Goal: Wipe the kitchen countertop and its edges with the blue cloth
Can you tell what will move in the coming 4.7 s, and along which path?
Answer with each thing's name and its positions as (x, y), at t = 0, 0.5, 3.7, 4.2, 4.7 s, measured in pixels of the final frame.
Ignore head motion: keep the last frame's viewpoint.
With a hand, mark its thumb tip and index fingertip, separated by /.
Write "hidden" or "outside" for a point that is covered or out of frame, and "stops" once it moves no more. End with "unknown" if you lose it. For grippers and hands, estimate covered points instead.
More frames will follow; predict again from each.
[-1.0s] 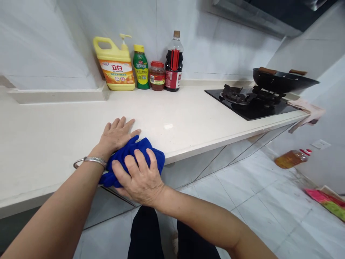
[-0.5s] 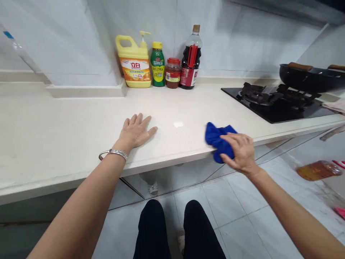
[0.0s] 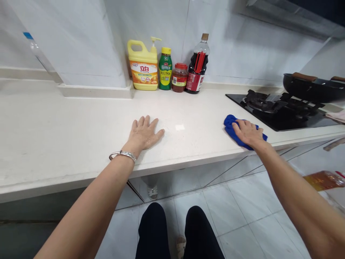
blue cloth: (243, 132) (175, 121) (274, 132) (245, 134) (203, 121)
left hand: (162, 130)/(156, 120) (156, 125)/(152, 118) unknown
right hand: (232, 123)/(234, 122) (162, 117)/(167, 112) (286, 131)/(278, 125) (238, 131)/(236, 124) (196, 118)/(193, 113)

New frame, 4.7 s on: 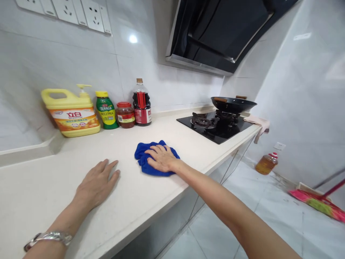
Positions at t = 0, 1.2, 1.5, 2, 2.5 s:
blue cloth: (156, 158) (133, 166) (134, 167) (129, 166) (121, 167)
left hand: (117, 171)/(115, 162) (111, 174)/(114, 162) (121, 172)/(119, 162) (102, 158)/(107, 156) (67, 157)/(57, 147)
right hand: (146, 159)/(145, 152) (121, 167)/(123, 158) (135, 154)/(139, 149) (142, 146)/(144, 143) (151, 139)/(154, 130)

